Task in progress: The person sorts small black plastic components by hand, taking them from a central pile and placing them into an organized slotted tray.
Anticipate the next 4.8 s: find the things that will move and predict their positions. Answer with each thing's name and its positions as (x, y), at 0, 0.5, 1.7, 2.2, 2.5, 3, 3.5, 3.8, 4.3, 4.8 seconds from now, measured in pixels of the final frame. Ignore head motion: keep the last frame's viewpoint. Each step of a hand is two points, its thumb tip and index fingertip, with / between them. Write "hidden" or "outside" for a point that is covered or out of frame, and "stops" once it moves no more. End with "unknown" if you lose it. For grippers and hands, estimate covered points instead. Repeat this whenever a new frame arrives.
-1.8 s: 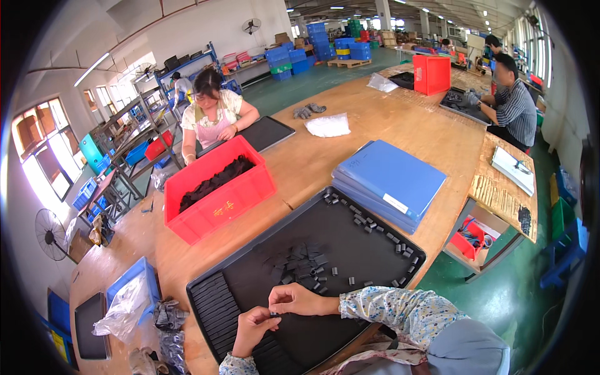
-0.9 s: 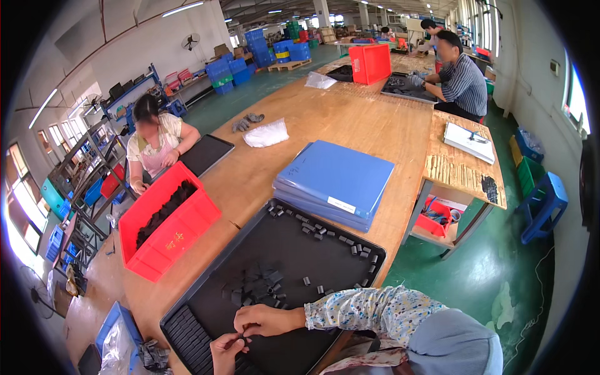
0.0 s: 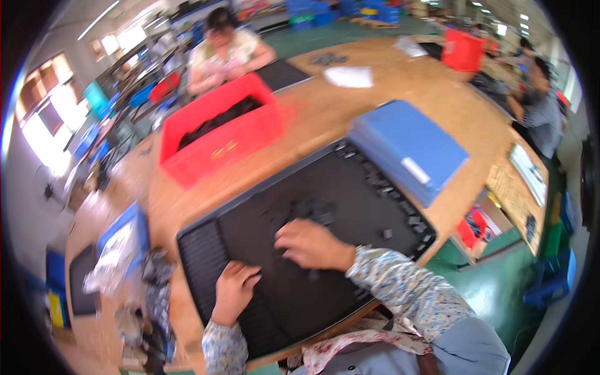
flat black plastic piece: (256, 275) (241, 286) hidden (272, 288) (279, 288) (284, 292) (284, 293) (251, 275) (247, 280) hidden
left hand: (257, 277)/(256, 271) (255, 283)/(249, 282) (268, 288)/(265, 280) (284, 293)/(272, 294) (288, 296)/(284, 283) (293, 299)/(285, 295) (293, 300)/(289, 292) (259, 278)/(256, 267) (252, 277)/(248, 271) (283, 296)/(279, 290)
right hand: (287, 257)/(282, 248) (277, 266)/(270, 252) (264, 297)/(255, 291) (346, 245)/(344, 243) (326, 256)/(320, 254) (297, 289)/(294, 280) (290, 293)/(287, 289) (310, 279)/(305, 270) (312, 274)/(308, 269) (291, 296)/(289, 287)

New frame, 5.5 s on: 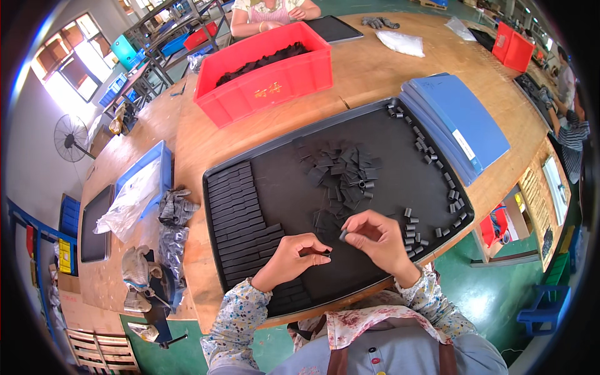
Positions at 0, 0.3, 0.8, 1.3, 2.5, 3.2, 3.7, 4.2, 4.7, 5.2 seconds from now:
flat black plastic piece: (325, 253) (329, 247) (327, 253) (325, 253) (326, 251) (299, 222) (276, 218) hidden hidden hidden
small black plastic tube: (344, 235) (331, 246) (336, 244) hidden (334, 248) hidden hidden hidden hidden hidden
left hand: (326, 260)/(327, 249) (325, 249)/(324, 240) (330, 261)/(329, 250) (328, 258)/(325, 247) (328, 258)/(323, 251) (300, 230)/(300, 216) (282, 218)/(280, 210) (315, 241)/(313, 238) (316, 236)/(317, 231) (316, 243)/(319, 234)
right hand: (347, 239)/(350, 231) (336, 256)/(326, 239) (339, 244)/(340, 233) (335, 253)/(325, 244) (337, 249)/(335, 234) (340, 232)/(335, 220) (338, 235)/(328, 217) (320, 251)/(314, 225) (370, 202)/(369, 192) (335, 255)/(319, 243)

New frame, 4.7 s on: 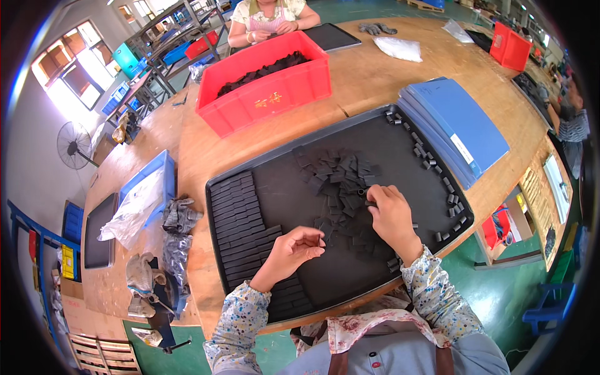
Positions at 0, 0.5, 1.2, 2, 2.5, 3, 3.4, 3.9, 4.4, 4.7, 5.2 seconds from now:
flat black plastic piece: (320, 242) (324, 252) (323, 251) (274, 222) hidden hidden hidden hidden hidden hidden hidden
flat black plastic piece: hidden hidden hidden hidden (316, 244) (318, 235) (314, 238) (305, 226) (272, 218) hidden hidden
left hand: (317, 243)/(318, 238) (317, 250)/(320, 241) (325, 255)/(326, 251) (277, 219)/(277, 214) (311, 242)/(307, 242) (316, 240)/(316, 226) (313, 242)/(313, 237) (302, 231)/(304, 223) (276, 219)/(276, 209) (313, 244)/(308, 237) (312, 237)/(309, 230)
right hand: (370, 209)/(369, 199) (336, 261)/(319, 250) (332, 248)/(332, 240) (334, 241)/(326, 233) (349, 210)/(343, 206) (362, 197)/(357, 192) (316, 225)/(318, 216) (321, 225)/(316, 216) (334, 242)/(328, 229) (319, 233)/(318, 227) (361, 209)/(355, 203)

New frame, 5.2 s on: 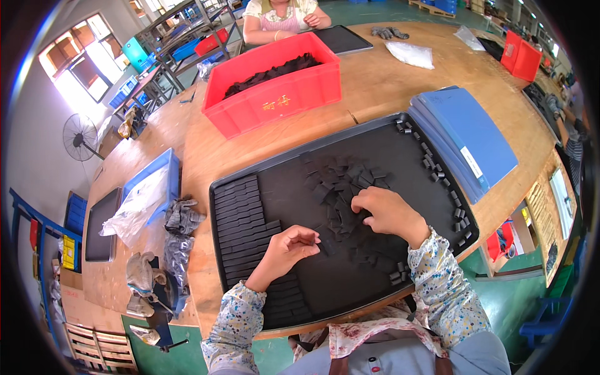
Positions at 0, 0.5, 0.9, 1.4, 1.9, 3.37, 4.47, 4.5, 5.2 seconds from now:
flat black plastic piece: (315, 243) (322, 246) (320, 245) (317, 248) (269, 212) hidden hidden hidden hidden
flat black plastic piece: hidden hidden hidden hidden hidden hidden (308, 237) (310, 236) (323, 245)
left hand: (315, 245)/(312, 239) (321, 249)/(318, 241) (320, 248)/(319, 238) (318, 251)/(316, 247) (277, 215)/(275, 204) (334, 257)/(337, 242) (308, 234)/(303, 234) (309, 236)/(303, 235) (321, 249)/(322, 245)
right hand: (366, 219)/(361, 213) (330, 249)/(312, 241) (331, 231)/(327, 225) (322, 247)/(320, 240) (334, 252)/(325, 241) (373, 222)/(375, 209) (340, 249)/(338, 241) (340, 247)/(338, 239) (327, 239)/(325, 228)

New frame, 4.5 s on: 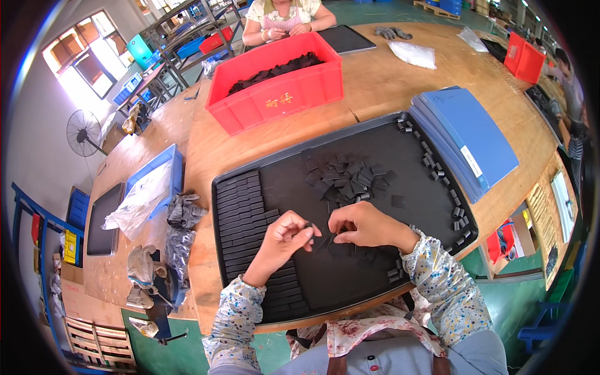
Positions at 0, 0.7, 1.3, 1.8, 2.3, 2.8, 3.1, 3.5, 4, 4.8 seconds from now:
flat black plastic piece: (308, 231) (321, 240) (317, 239) (265, 204) (268, 206) stops
flat black plastic piece: hidden hidden hidden hidden hidden (315, 233) (310, 238) (318, 243) (320, 245) (318, 240)
small black plastic tube: hidden hidden hidden hidden hidden hidden hidden (343, 217) (322, 237) (320, 237)
left hand: (307, 231)/(302, 230) (319, 244)/(320, 241) (319, 239)/(324, 237) (268, 206)/(273, 193) (268, 208)/(284, 197) (317, 241)/(315, 227) (314, 243)/(305, 245) (321, 248)/(316, 242) stops
right hand: (338, 243)/(337, 235) (325, 234)/(324, 223) (326, 237)/(321, 229) (325, 252)/(311, 239) (327, 252)/(315, 244) (322, 230)/(321, 225) (355, 202)/(361, 195) (344, 224)/(344, 213) (322, 240)/(324, 232) (325, 239)/(323, 233)

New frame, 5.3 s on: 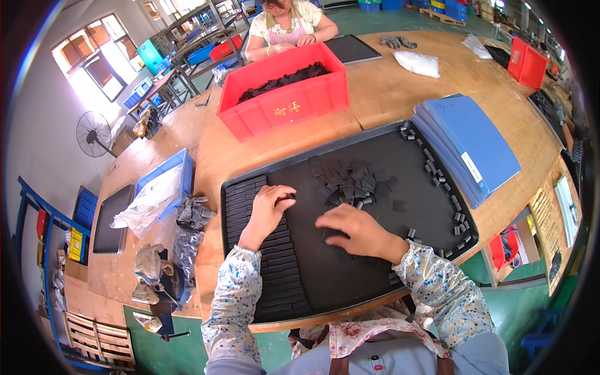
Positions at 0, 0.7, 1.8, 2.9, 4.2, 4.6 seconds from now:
small black plastic tube: hidden hidden (341, 205) (328, 244) (328, 231) (326, 239)
left hand: (294, 202)/(293, 194) (325, 244)/(321, 231) (318, 234)/(322, 224) (315, 240)/(317, 234) (323, 247)/(322, 235) (318, 238)/(319, 228)
right hand: (330, 241)/(320, 224) (325, 231)/(319, 228) (351, 208)/(340, 199) (325, 244)/(313, 235) (328, 224)/(327, 222) (326, 236)/(313, 224)

